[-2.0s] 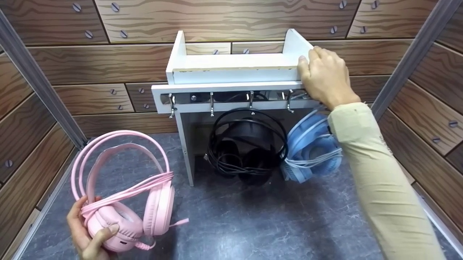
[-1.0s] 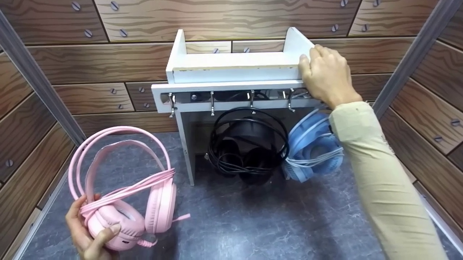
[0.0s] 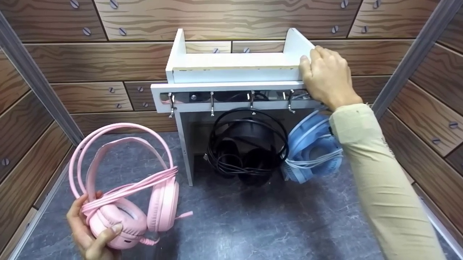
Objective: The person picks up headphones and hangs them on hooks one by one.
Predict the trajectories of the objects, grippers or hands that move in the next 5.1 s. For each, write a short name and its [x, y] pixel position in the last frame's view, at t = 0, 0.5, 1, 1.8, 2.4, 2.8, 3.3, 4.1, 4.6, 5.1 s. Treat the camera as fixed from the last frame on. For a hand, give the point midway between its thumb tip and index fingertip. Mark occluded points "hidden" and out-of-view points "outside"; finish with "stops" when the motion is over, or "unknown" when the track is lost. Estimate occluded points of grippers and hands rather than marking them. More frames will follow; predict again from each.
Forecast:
pink headphones: [127, 188] [126, 187] [128, 188] [128, 186] [128, 185] [128, 185] [129, 184] [132, 182] stops

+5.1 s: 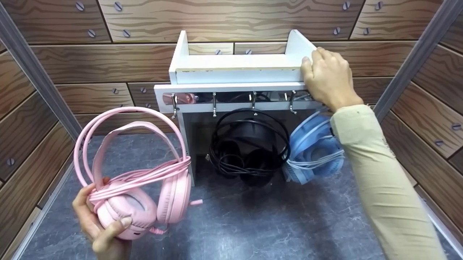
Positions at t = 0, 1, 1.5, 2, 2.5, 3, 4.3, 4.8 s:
pink headphones: [135, 178] [136, 176] [137, 176] [139, 176] [141, 176] [145, 175] [160, 176] [169, 173]
left hand: [120, 203] [121, 201] [122, 200] [126, 200] [126, 200] [132, 198] [150, 197] [160, 195]

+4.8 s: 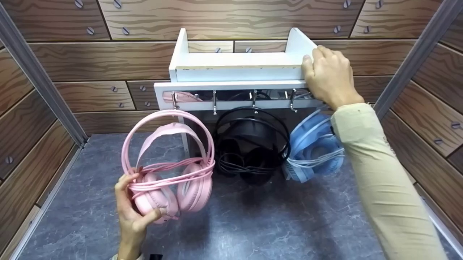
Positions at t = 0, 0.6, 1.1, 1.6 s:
pink headphones: [169, 171] [172, 161] [170, 158] hidden
left hand: [160, 193] [167, 184] [164, 180] unknown

